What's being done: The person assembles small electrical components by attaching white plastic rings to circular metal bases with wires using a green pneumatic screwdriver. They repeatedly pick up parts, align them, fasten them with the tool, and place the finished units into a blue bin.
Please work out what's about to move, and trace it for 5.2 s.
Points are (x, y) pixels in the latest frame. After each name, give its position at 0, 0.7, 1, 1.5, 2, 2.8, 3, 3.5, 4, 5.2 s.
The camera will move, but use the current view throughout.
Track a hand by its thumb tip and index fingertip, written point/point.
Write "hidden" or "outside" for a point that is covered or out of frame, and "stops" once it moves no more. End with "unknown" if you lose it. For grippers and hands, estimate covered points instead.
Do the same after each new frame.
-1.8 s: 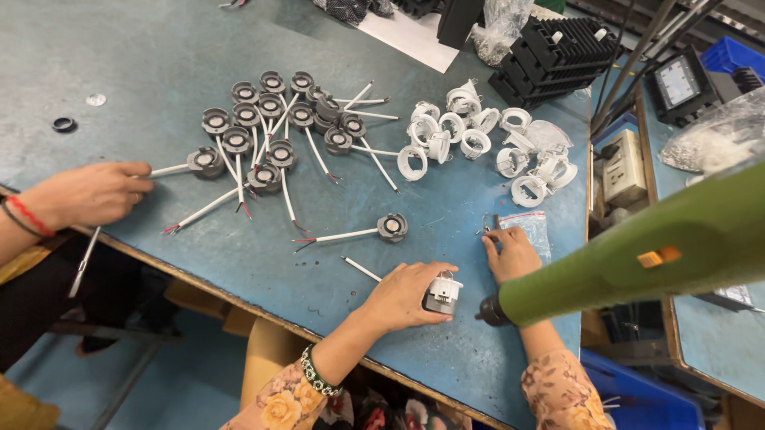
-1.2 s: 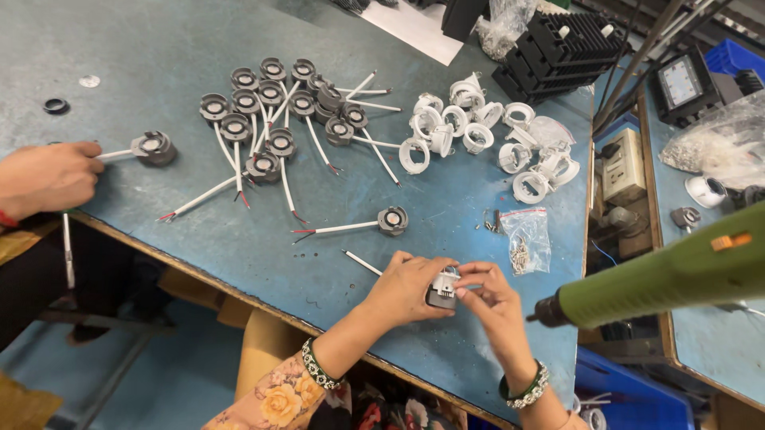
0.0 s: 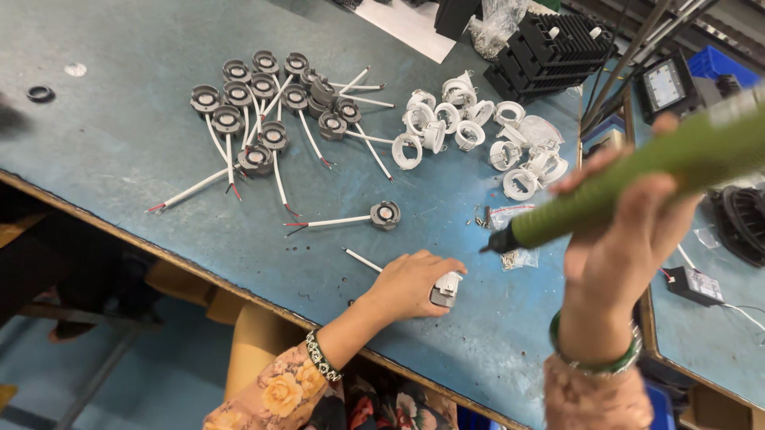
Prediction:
grey wired light base with white plastic ring: (445, 289) (446, 292) (447, 291) (448, 292) (448, 293) (443, 309) (437, 307) stops
green pneumatic screwdriver: (639, 179) (611, 299) (607, 295) (560, 283) (596, 275) (682, 202) (682, 202) (682, 202) (682, 202) (638, 206)
left hand: (446, 311)/(462, 272) (450, 305)/(461, 274) (451, 306)/(462, 274) (451, 307)/(458, 273) (454, 311)/(461, 276) (447, 332)/(455, 284) (445, 337)/(445, 285) (443, 339)/(448, 277) (445, 338)/(450, 285) (445, 349)/(455, 282)
right hand: (657, 194)/(649, 147) (682, 356)/(578, 281) (675, 355)/(576, 279) (581, 281)/(561, 257) (637, 314)/(560, 261) (460, 319)/(468, 296) (458, 310)/(457, 291) (490, 224)/(489, 216) (477, 234)/(481, 230) (617, 202)/(676, 171)

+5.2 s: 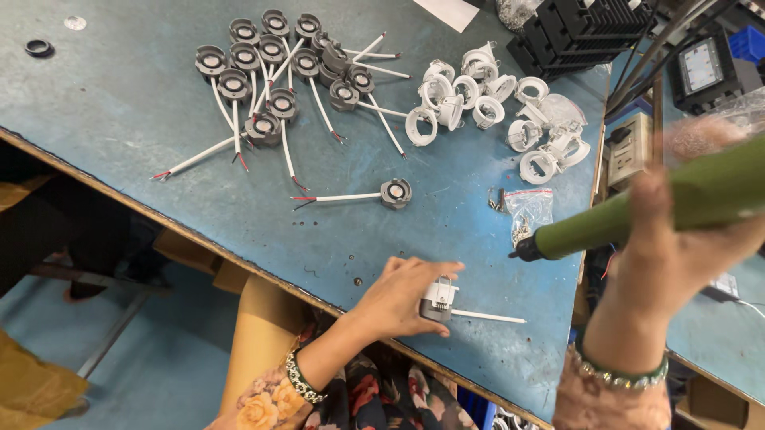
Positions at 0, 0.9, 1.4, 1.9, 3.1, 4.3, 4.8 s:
green pneumatic screwdriver: (663, 203) (628, 339) (620, 344) (557, 340) (607, 349) (536, 360) (533, 359)
left hand: (444, 339)/(458, 271) (451, 329)/(461, 292) (453, 330)/(453, 293) (450, 328)/(454, 293) (455, 329)/(456, 295) (448, 322)/(450, 287) (449, 325)/(452, 291)
right hand: (652, 205)/(721, 172) (706, 396)/(601, 315) (637, 354)/(604, 312) (597, 302)/(574, 306) (619, 331)/(605, 307) (606, 311)/(577, 300) unknown

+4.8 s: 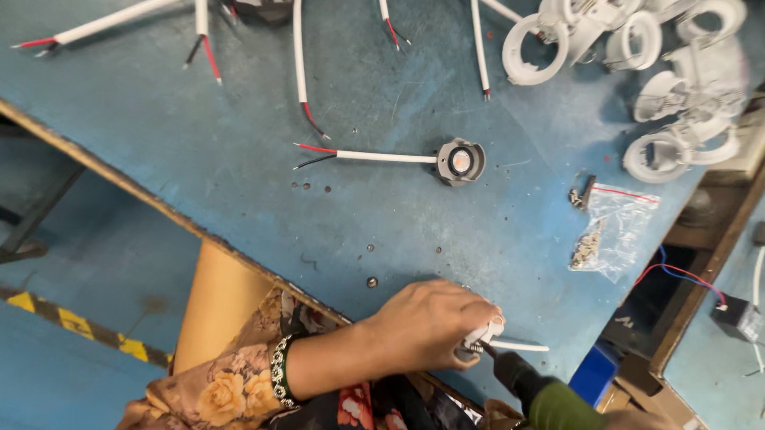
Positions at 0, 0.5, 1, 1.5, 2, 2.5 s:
grey wired light base with white plastic ring: (478, 339) (474, 329) (482, 361) (478, 333) (481, 336) (504, 381)
green pneumatic screwdriver: (552, 409) (548, 406) (552, 424) (756, 407) outside outside
left hand: (474, 357)/(494, 320) (473, 348)/(491, 312) (481, 383)/(503, 343) (480, 374)/(516, 303) (456, 367)/(485, 342) (441, 394)/(455, 377)

